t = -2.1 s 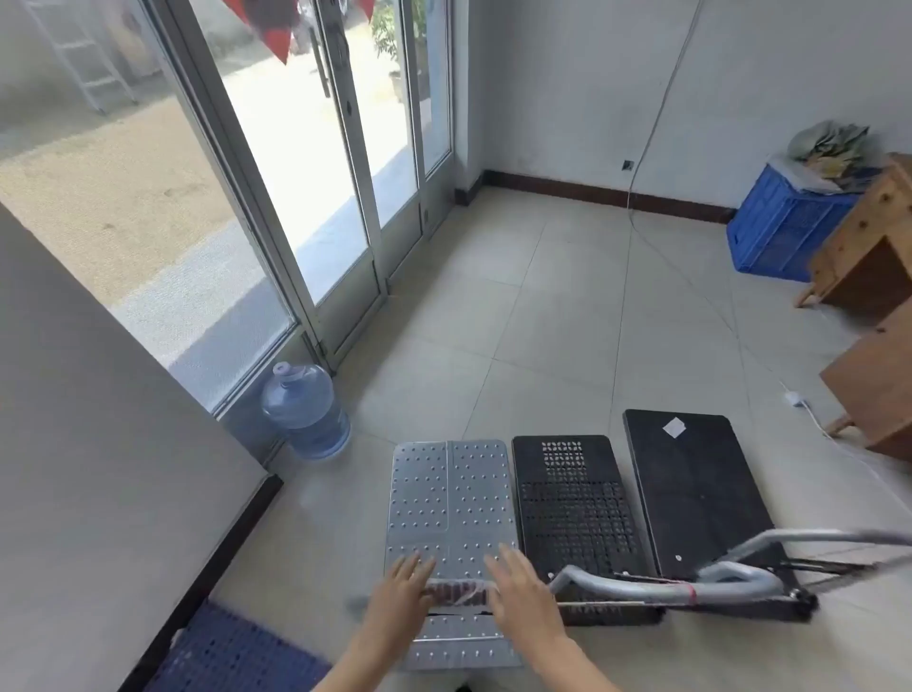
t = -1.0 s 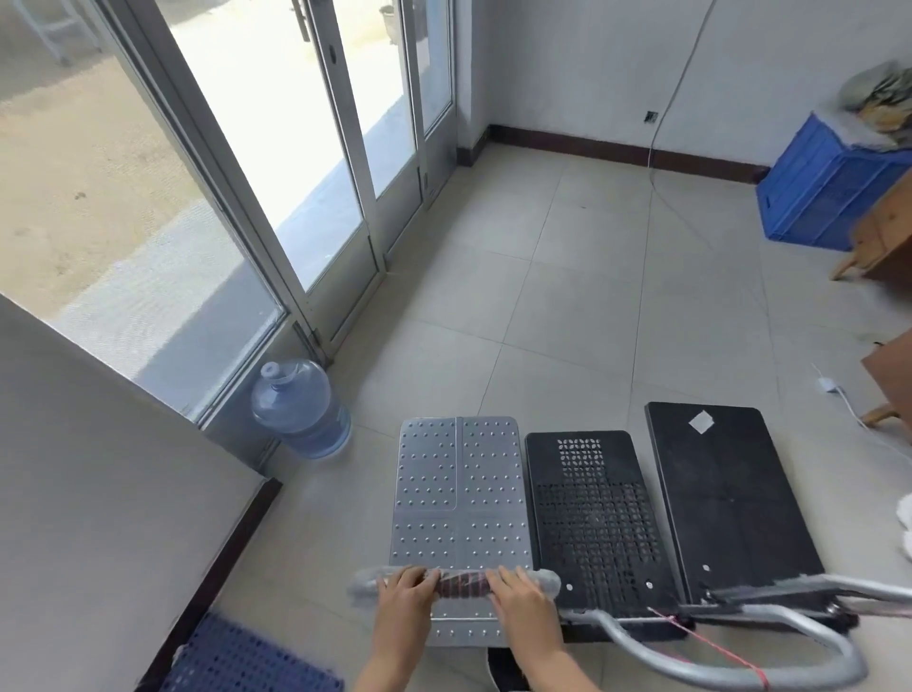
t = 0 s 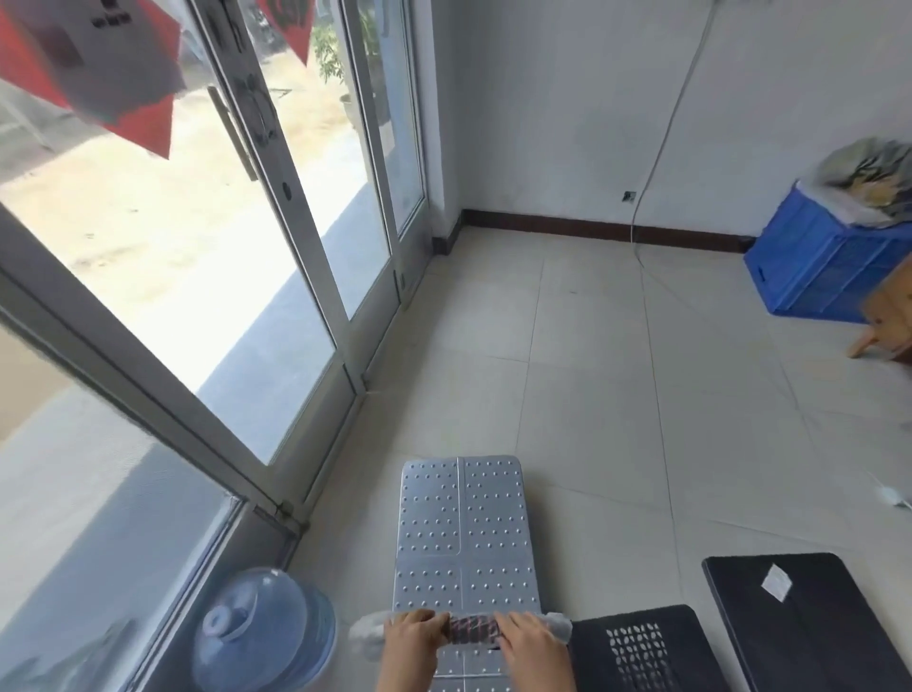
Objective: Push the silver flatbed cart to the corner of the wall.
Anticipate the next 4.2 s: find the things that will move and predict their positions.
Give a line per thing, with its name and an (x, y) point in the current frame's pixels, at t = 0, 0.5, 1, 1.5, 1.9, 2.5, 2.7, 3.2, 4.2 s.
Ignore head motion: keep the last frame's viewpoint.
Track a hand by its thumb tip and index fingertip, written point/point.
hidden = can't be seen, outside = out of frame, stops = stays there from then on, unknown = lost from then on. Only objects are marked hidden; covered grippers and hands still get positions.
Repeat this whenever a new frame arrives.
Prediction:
silver flatbed cart: (465, 564) (448, 430) (462, 338) (469, 282) (477, 249) (483, 221) (483, 221) (483, 228) (479, 247)
left hand: (443, 629)/(456, 606) (420, 438)/(430, 428) (441, 303)/(447, 300) (453, 228)/(459, 228) (465, 184)/(468, 186) (466, 154)/(471, 155) (463, 149)/(467, 150) (466, 149)/(470, 150) (520, 149)/(527, 151)
right hand: outside/(490, 661) (448, 470)/(451, 439) (464, 325)/(466, 307) (473, 239)/(475, 228) (484, 193)/(485, 183) (484, 158)/(486, 151) (481, 152)/(482, 146) (483, 147)/(484, 145) (551, 157)/(561, 151)

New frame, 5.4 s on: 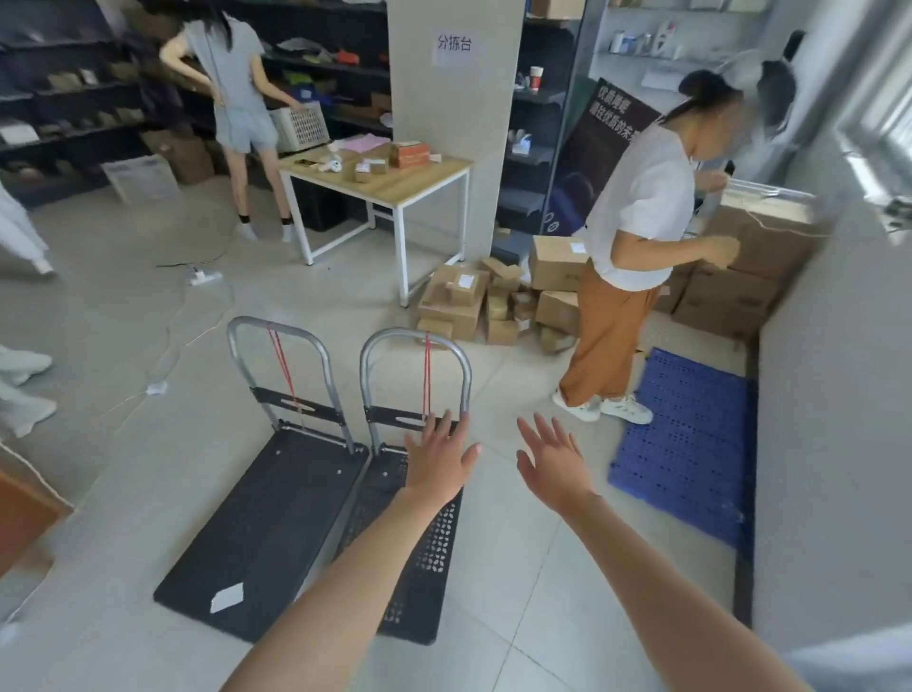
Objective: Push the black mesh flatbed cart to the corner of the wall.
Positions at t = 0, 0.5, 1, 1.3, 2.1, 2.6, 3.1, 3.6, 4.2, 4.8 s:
black mesh flatbed cart: (406, 542) (406, 542) (406, 542) (406, 542) (406, 542) (397, 497) (367, 577) outside outside outside
left hand: (476, 446)/(464, 415) (497, 310)/(485, 300) (432, 256)/(417, 254) (389, 255)/(371, 256) (444, 325)/(439, 339) (438, 344)/(425, 356) (413, 411)/(396, 425) (389, 534)/(363, 550) outside outside
right hand: (521, 453)/(522, 420) (525, 318)/(521, 301) (457, 254)/(445, 243) (412, 252)/(396, 247) (413, 314)/(404, 326) (404, 326)/(395, 340) (364, 401)/(354, 420) (322, 525)/(313, 550) outside outside

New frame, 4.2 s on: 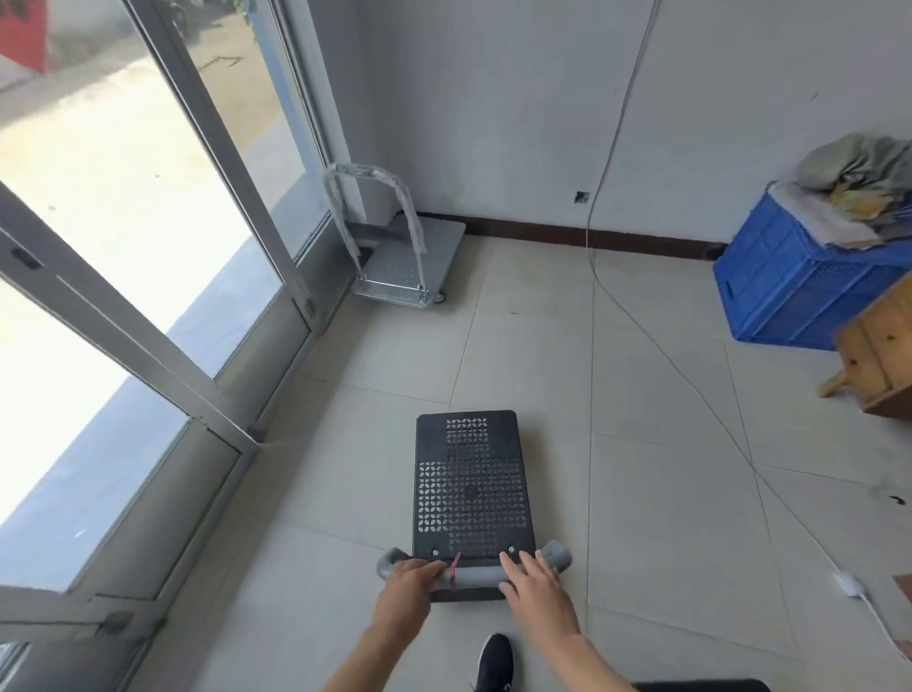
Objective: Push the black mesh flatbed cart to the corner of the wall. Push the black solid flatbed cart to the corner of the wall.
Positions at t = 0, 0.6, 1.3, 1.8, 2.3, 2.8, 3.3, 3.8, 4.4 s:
black mesh flatbed cart: (472, 492) (467, 374) (483, 280) (491, 239) (496, 215) (496, 212) (501, 255) stops
left hand: (421, 587)/(451, 568) (423, 377)/(445, 363) (451, 237)/(468, 235) (461, 187)/(473, 186) (466, 157)/(474, 160) (466, 157)/(475, 158) (521, 143)/(532, 140) (609, 202)/(634, 199) (670, 418)/(705, 441)
right hand: (503, 581)/(505, 551) (482, 372)/(486, 360) (495, 241)/(497, 237) (498, 186)/(502, 185) (494, 167)/(499, 166) (502, 144)/(503, 154) (534, 148)/(544, 146) (614, 223)/(640, 226) (649, 442)/(677, 475)

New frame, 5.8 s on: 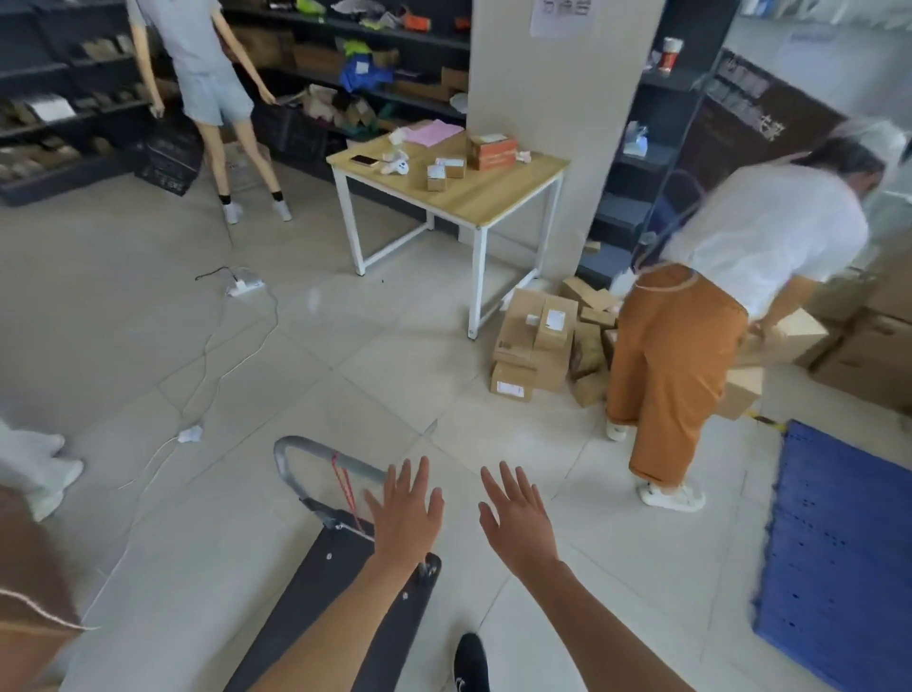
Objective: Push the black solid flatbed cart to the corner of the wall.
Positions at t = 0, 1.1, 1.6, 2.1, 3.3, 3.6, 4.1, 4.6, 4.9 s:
black solid flatbed cart: (335, 614) (335, 614) (335, 614) (335, 614) (323, 659) (313, 678) outside outside outside
left hand: (437, 490)/(422, 460) (276, 438)/(248, 454) (322, 455)/(307, 484) (334, 447)/(329, 484) (349, 472)/(348, 491) (332, 493)/(330, 513) (301, 556)/(295, 582) (239, 675)/outside outside
right hand: (485, 504)/(487, 469) (291, 404)/(262, 410) (302, 435)/(278, 457) (312, 437)/(295, 462) (317, 456)/(301, 474) (299, 475)/(283, 496) (290, 501)/(266, 527) (197, 636)/(174, 671) outside

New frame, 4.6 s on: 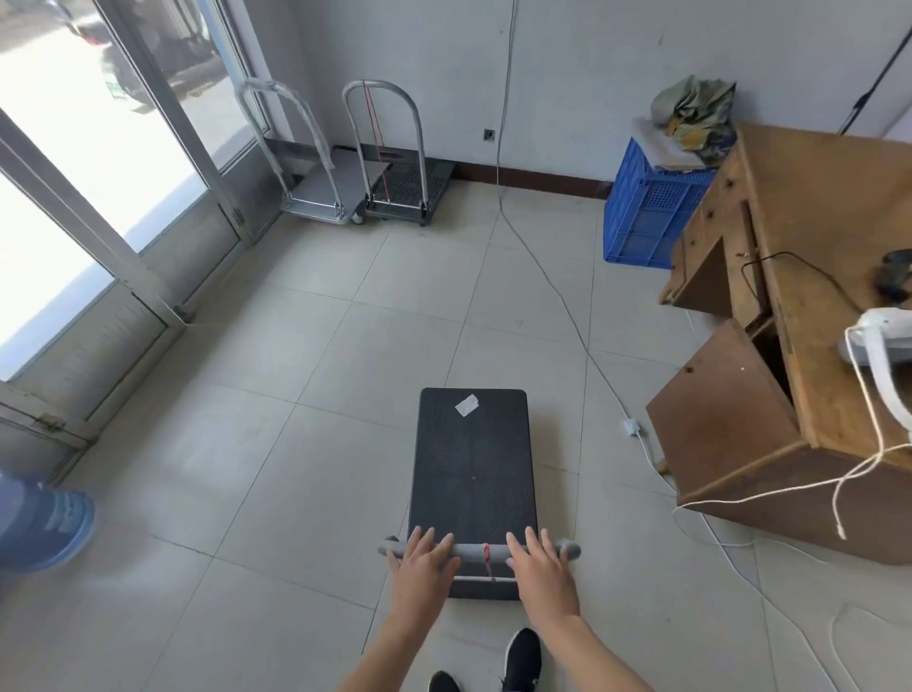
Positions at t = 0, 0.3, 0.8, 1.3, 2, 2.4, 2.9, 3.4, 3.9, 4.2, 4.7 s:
black solid flatbed cart: (473, 482) (480, 435) (476, 370) (467, 321) (464, 266) (460, 243) (468, 216) (468, 193) (473, 175) stops
left hand: (453, 557)/(451, 534) (456, 486)/(454, 472) (457, 392)/(455, 384) (443, 317)/(443, 312) (443, 236)/(443, 236) (431, 201)/(434, 202) (442, 161)/(443, 162) (446, 131)/(447, 133) (453, 100)/(453, 103) (458, 92)/(457, 95) (454, 91)/(455, 94)
right hand: (514, 563)/(513, 533) (515, 515)/(514, 489) (510, 432)/(509, 407) (487, 350)/(489, 333) (479, 261)/(481, 249) (464, 224)/(466, 214) (472, 185)/(472, 175) (475, 147)/(475, 139) (481, 114)/(479, 106) (482, 103)/(483, 98) (474, 101)/(477, 95)

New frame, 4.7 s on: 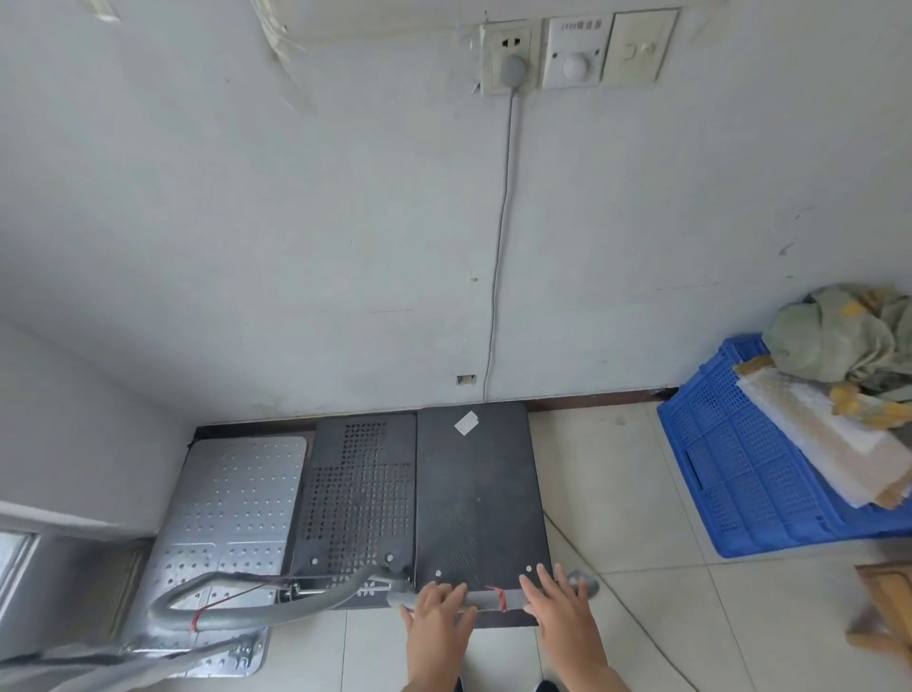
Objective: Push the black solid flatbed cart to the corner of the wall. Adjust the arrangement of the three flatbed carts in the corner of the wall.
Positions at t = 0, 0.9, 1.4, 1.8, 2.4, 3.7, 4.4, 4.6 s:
silver flatbed cart: (224, 545) (224, 545) (224, 545) (224, 545) (224, 545) (224, 545) outside outside
black mesh flatbed cart: (356, 502) (356, 502) (356, 502) (356, 502) (354, 503) (338, 506) stops
left hand: (472, 607)/(467, 586) (337, 642)/(323, 605) (178, 664)/(174, 619) (195, 641)/(201, 594) (247, 622)/(254, 595) (19, 663)/(37, 616) outside outside
right hand: (543, 652)/(537, 610) (403, 627)/(401, 582) (249, 659)/(269, 611) (237, 626)/(262, 580) (294, 617)/(301, 598) (38, 678)/(66, 640) outside outside

